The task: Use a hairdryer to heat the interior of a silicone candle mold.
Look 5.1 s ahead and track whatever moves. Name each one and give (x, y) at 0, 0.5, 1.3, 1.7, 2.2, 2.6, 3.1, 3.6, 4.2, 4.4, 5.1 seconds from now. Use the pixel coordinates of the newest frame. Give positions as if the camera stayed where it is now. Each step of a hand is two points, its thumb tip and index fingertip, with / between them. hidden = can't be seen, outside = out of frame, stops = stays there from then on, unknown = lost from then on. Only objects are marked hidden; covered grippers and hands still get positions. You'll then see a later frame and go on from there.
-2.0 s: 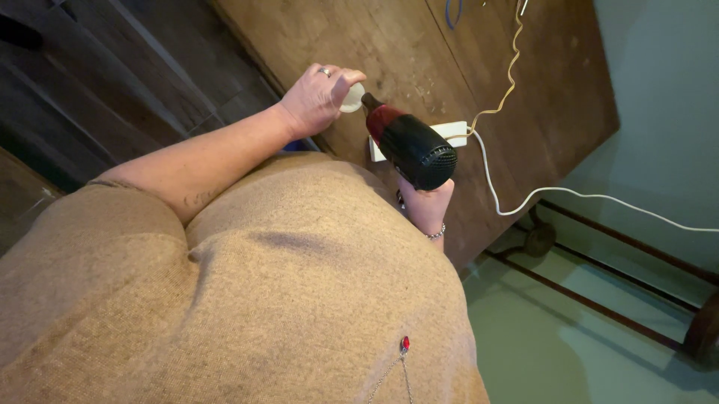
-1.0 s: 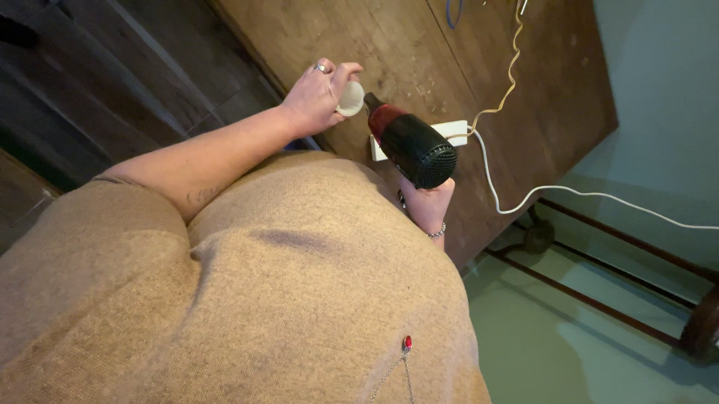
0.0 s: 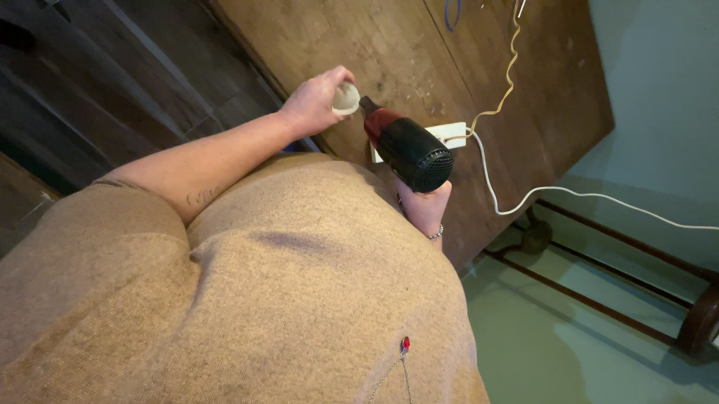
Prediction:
left hand: (351, 115)/(349, 83) (338, 110)/(351, 72) (350, 117)/(349, 65) (348, 121)/(352, 74) (344, 114)/(348, 71) (342, 113)/(349, 77) (347, 112)/(347, 83) (351, 120)/(351, 78) (346, 108)/(342, 63) (348, 116)/(347, 79) (345, 112)/(344, 71)

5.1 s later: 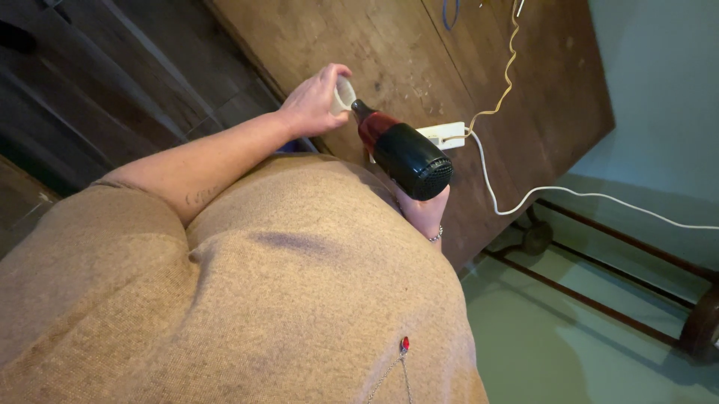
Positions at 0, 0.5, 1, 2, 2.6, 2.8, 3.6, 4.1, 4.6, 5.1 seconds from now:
left hand: (346, 114)/(345, 72) (349, 115)/(352, 83) (347, 116)/(344, 100) (342, 112)/(345, 79) (346, 113)/(350, 71) (347, 113)/(351, 73) stops

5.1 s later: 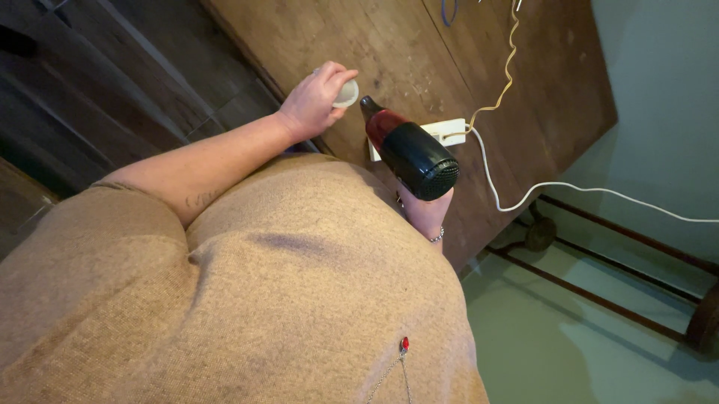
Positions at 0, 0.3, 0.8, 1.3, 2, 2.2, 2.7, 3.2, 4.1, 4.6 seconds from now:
left hand: (343, 109)/(354, 74) (343, 111)/(353, 76) (343, 109)/(355, 74) (345, 110)/(355, 66) (348, 106)/(353, 59) (347, 104)/(343, 75) (339, 108)/(329, 96) (334, 108)/(333, 94) (345, 102)/(353, 74) (343, 112)/(361, 85)

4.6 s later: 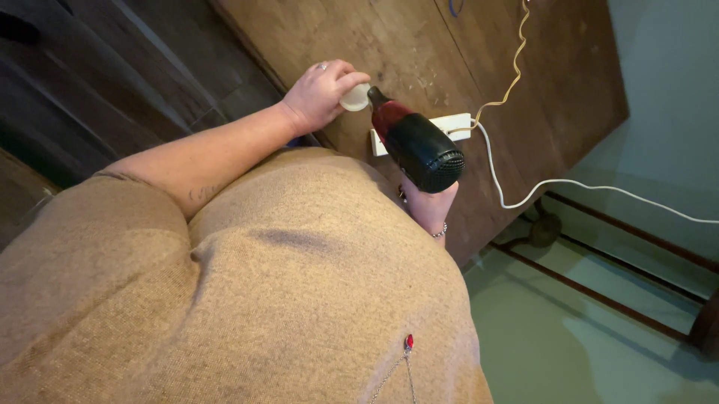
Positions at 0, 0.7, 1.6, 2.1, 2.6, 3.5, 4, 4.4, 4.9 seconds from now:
translucent white silicone candle mold: (355, 97) (348, 82) (350, 84) (352, 85) (355, 83) (340, 76) (346, 79) (354, 75) (360, 84)
left hand: (348, 105)/(366, 78) (342, 99)/(351, 60) (347, 102)/(357, 63) (346, 102)/(362, 62) (348, 98)/(364, 61) (326, 57)/(338, 46) (347, 65)/(344, 49) (354, 89)/(366, 56) (354, 85)/(369, 66)

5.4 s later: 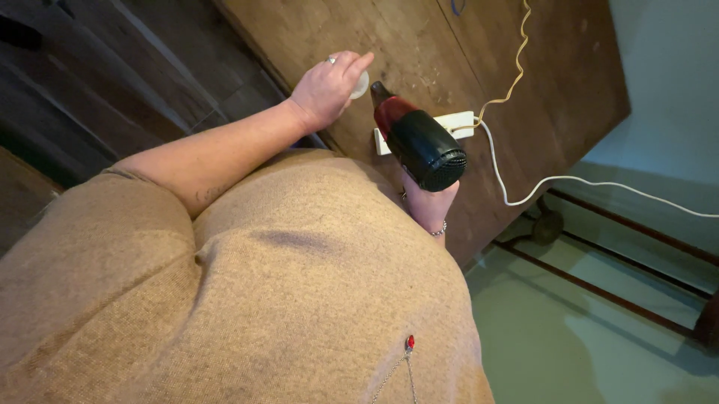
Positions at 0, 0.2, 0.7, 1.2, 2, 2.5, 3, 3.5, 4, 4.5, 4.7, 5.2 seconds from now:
translucent white silicone candle mold: (358, 84) (358, 84) (357, 82) (357, 80) (351, 70) (348, 68) (355, 80) (354, 79) (342, 76) (342, 78) (351, 82) (352, 83)
left hand: (352, 99)/(369, 55) (351, 98)/(368, 51) (350, 97)/(355, 69) (345, 89)/(347, 80) (340, 81)/(336, 76) (342, 86)/(341, 58) (350, 82)/(362, 61) (345, 96)/(362, 57) (341, 57)/(343, 45) (357, 91)/(351, 57) (356, 104)/(362, 58) (351, 98)/(368, 49)

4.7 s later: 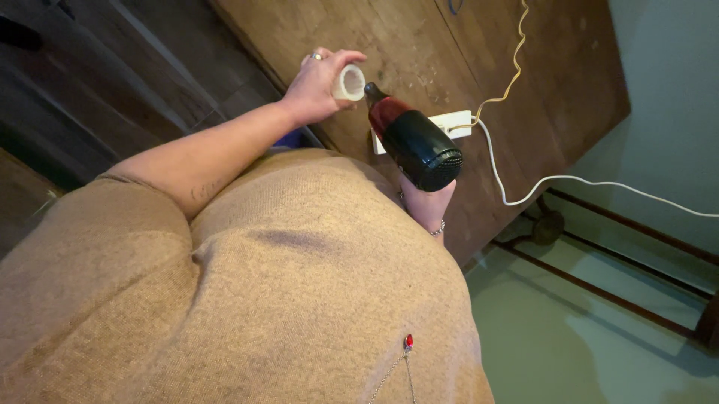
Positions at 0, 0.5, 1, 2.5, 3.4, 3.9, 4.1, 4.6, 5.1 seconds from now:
left hand: (355, 106)/(361, 59) (349, 99)/(366, 51) (344, 97)/(367, 56) (347, 97)/(344, 88) (348, 110)/(355, 61) (340, 103)/(360, 58) (340, 101)/(359, 56) (350, 105)/(354, 47) (355, 102)/(350, 62)

